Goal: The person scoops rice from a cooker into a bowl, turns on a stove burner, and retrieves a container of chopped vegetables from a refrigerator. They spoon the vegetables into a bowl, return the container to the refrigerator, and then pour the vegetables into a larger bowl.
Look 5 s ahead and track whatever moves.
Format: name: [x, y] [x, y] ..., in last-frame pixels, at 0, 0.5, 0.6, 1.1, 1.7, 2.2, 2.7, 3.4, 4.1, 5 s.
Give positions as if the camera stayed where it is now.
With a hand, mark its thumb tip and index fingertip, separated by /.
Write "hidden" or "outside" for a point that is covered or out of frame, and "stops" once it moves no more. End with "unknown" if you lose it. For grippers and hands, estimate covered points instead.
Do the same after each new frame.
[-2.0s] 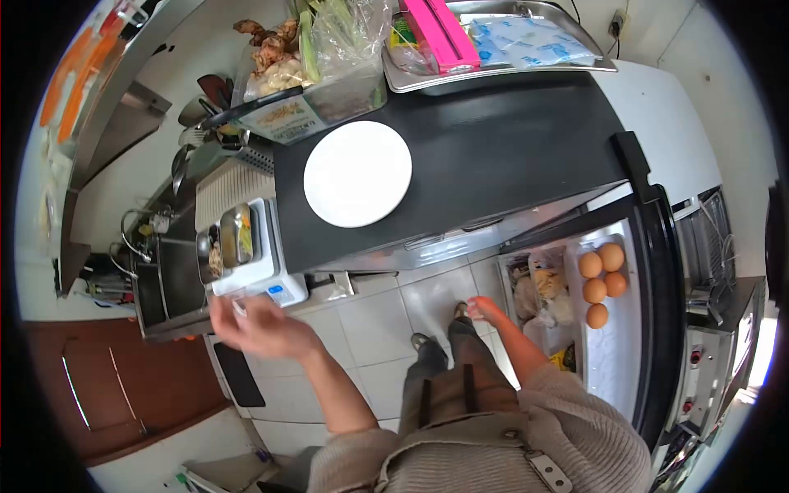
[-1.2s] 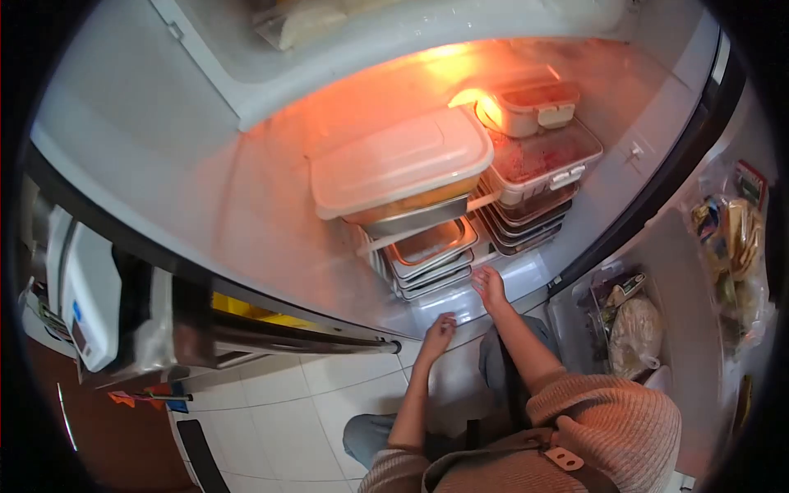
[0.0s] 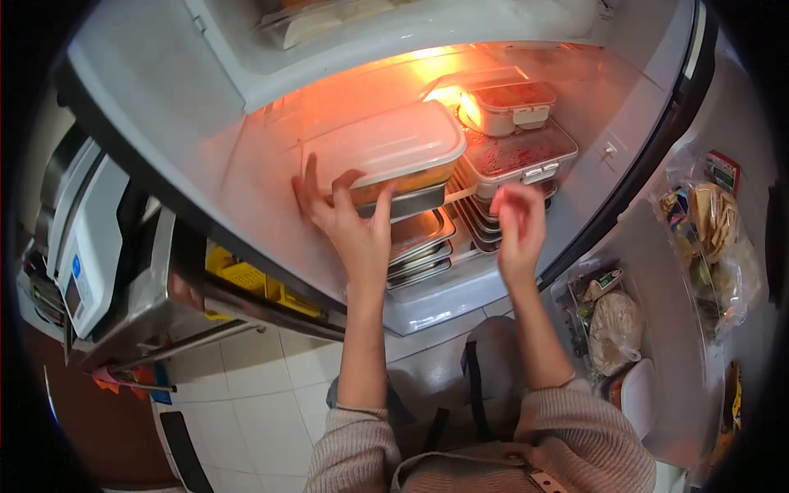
white-lidded container of yellow food: [385, 153] [413, 243] [417, 269] [412, 323] [403, 258] [346, 170] [382, 149] stops
clear container of chopped vegetables: hidden hidden hidden [447, 186] [554, 196] [504, 245] [398, 404] [447, 412] hidden hidden
white plastic lid: hidden hidden hidden [444, 145] [577, 91] [536, 173] [400, 385] [448, 355] hidden hidden
left hand: [387, 188]/[356, 174] [396, 323]/[377, 333] [400, 362]/[378, 373] [385, 418]/[369, 420] [408, 333]/[393, 345] [382, 193]/[352, 178] [417, 365]/[421, 320] [380, 378]/[415, 311] unknown
right hand: [500, 205]/[505, 186] [408, 109]/[422, 104] [391, 113]/[406, 112] [521, 167]/[538, 151] [707, 238]/[705, 211] [676, 245]/[680, 207] [489, 400]/[492, 324] unknown

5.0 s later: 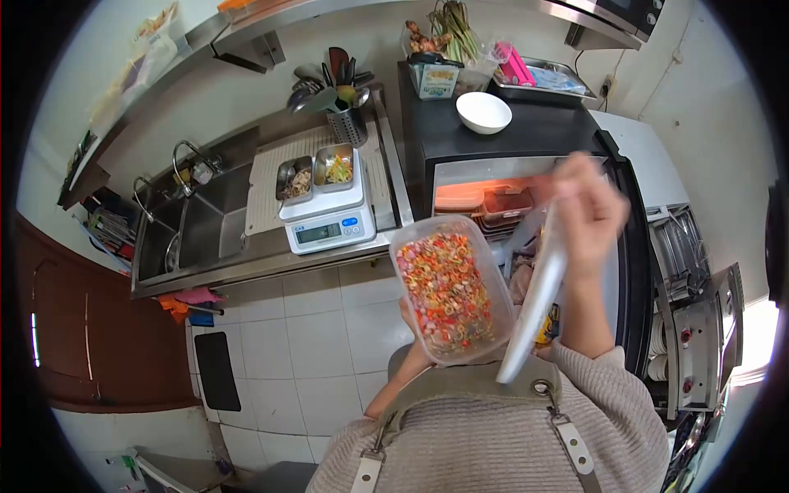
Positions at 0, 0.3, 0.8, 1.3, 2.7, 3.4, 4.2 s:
clear container of chopped vegetables: [450, 290] [440, 274] [430, 331] [312, 319] [405, 322] hidden hidden
white plastic lid: [535, 293] [598, 158] [545, 122] [536, 132] stops
small yellow packet: hidden hidden hidden hidden [557, 350] [471, 380] [547, 285]
black refrigerator door: [616, 283] [616, 283] [616, 283] [593, 295] [575, 312] stops
left hand: [416, 300]/[443, 277] [408, 289]/[434, 266] [296, 336]/[310, 302] [245, 341]/[256, 301] [384, 308]/[415, 274] unknown
right hand: [555, 186]/[561, 200] [671, 151]/[660, 165] [584, 137]/[583, 152] [604, 157]/[611, 151] [619, 378]/[623, 373] [468, 387]/[469, 389] [547, 295]/[551, 295]

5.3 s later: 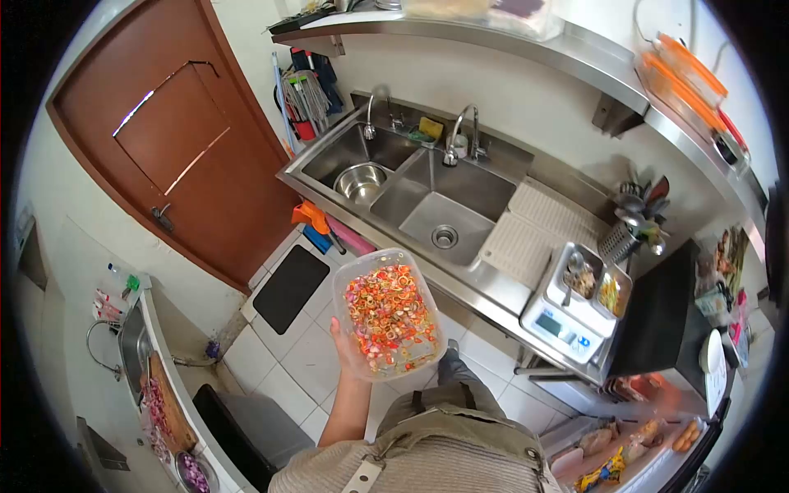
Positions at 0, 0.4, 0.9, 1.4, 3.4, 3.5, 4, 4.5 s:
clear container of chopped vegetables: [388, 314] [374, 328] [377, 320] [387, 330] [701, 322] [686, 276] [577, 213] [607, 179]
metal spoon: hidden hidden hidden hidden [719, 375] [699, 314] [590, 229] [628, 182]
left hand: [327, 316]/[362, 294] [337, 345]/[352, 319] [352, 330]/[358, 311] [368, 344]/[368, 325] [693, 298]/[696, 308] [672, 253]/[678, 261] [549, 204]/[572, 203] [589, 165]/[589, 170]
right hand: [548, 436]/[552, 434] [494, 398]/[495, 398] [489, 184]/[483, 174] [489, 38]/[480, 31] [710, 392]/[703, 382] [693, 340]/[692, 333] [591, 243]/[592, 247] [645, 191]/[640, 191]

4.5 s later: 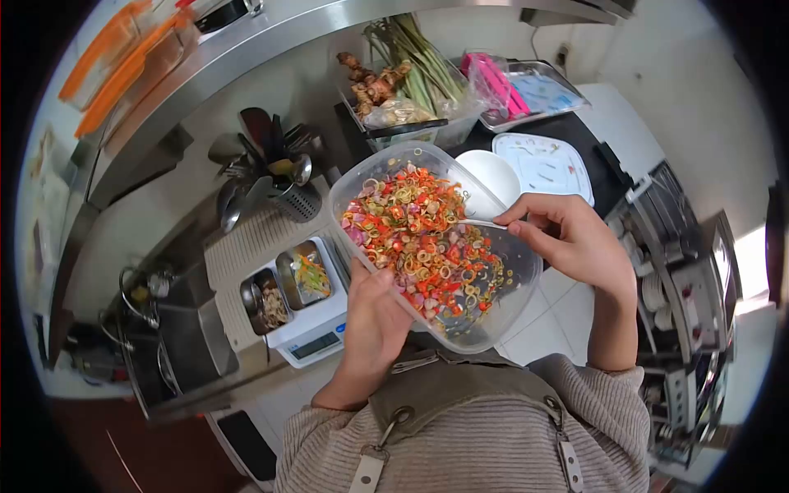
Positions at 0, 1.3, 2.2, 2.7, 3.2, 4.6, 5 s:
clear container of chopped vegetables: [432, 246] [424, 229] [465, 213] [436, 229] [411, 243] [435, 224] [423, 231]
metal spoon: [475, 223] [524, 138] [502, 199] [530, 163] [515, 156] [498, 205] [528, 167]
left hand: [387, 271]/[385, 229] [378, 260]/[370, 227] [437, 246]/[407, 220] unknown
right hand: [519, 231]/[506, 229] [581, 147]/[566, 129] [537, 186]/[520, 180] [571, 155]/[561, 154] [572, 170]/[546, 153] [533, 191]/[518, 190] [562, 159]/[551, 159]

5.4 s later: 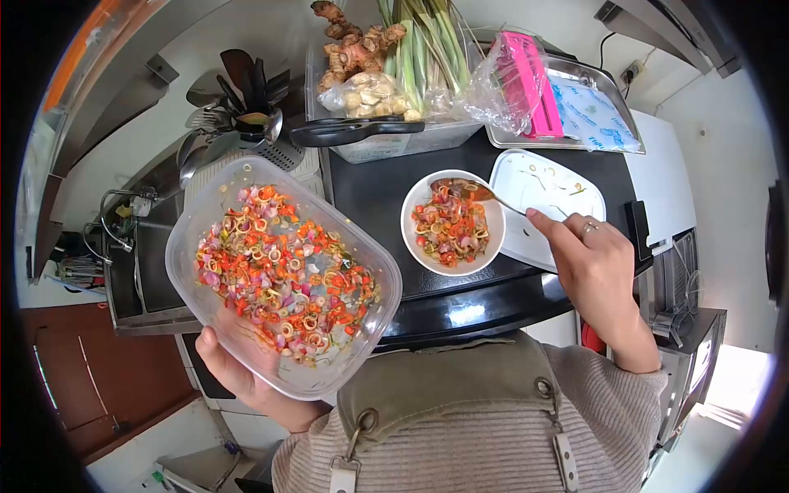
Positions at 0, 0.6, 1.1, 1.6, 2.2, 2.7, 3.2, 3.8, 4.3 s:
clear container of chopped vegetables: [284, 277] [304, 277] [316, 276] [334, 275] [343, 270] [280, 272] [289, 280] [281, 313] [265, 318]
metal spoon: [503, 203] [509, 211] [502, 222] [377, 251] [404, 281] [503, 225] [517, 206] [520, 207] [505, 226]
left hand: [231, 315]/[261, 253] [224, 339]/[247, 265] [241, 334]/[262, 260] [275, 326]/[283, 250] [269, 317]/[293, 247] [226, 317]/[251, 250] [208, 333]/[233, 270] [221, 357]/[241, 302] [209, 363]/[232, 310]
right hand: [559, 241]/[538, 217] [573, 254]/[547, 226] [581, 262]/[562, 233] [456, 289]/[417, 252] [477, 286]/[449, 276] [560, 255]/[541, 236] [579, 250]/[556, 223] [574, 255]/[558, 232] [556, 270]/[543, 250]

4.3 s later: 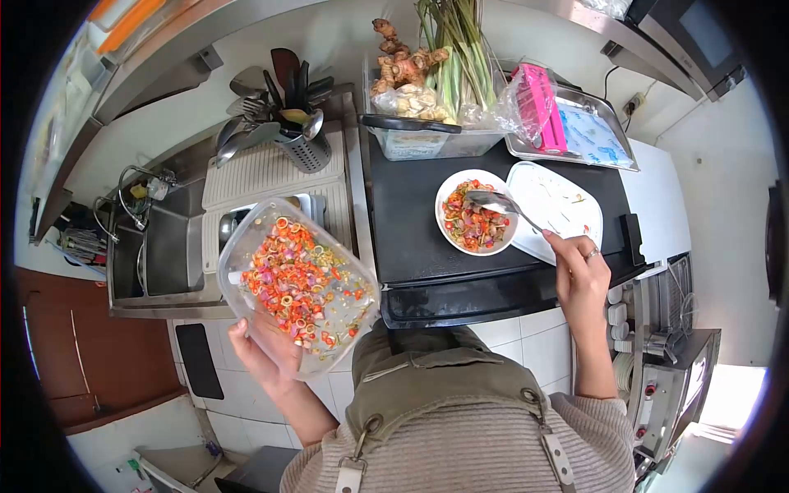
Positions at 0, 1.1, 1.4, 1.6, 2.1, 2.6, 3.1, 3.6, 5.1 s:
clear container of chopped vegetables: [298, 286] [361, 289] [358, 284] [365, 279] [380, 272] [362, 266] [372, 264] [360, 266] [381, 330]
metal spoon: [520, 214] [387, 280] [394, 293] [401, 288] [422, 284] [402, 293] [460, 250] [504, 227] [479, 212]
left hand: [235, 323]/[264, 278] [303, 324]/[314, 269] [298, 317]/[318, 263] [306, 309]/[323, 256] [322, 309]/[326, 252] [320, 303]/[309, 248] [316, 301]/[321, 254] [301, 302]/[312, 260] [337, 381]/[329, 324]
right hand: [562, 253]/[551, 232] [436, 314]/[428, 291] [436, 340]/[426, 307] [443, 341]/[435, 306] [478, 324]/[473, 303] [454, 316]/[456, 309] [524, 282]/[515, 276] [551, 258]/[548, 243] [621, 233]/[616, 226]

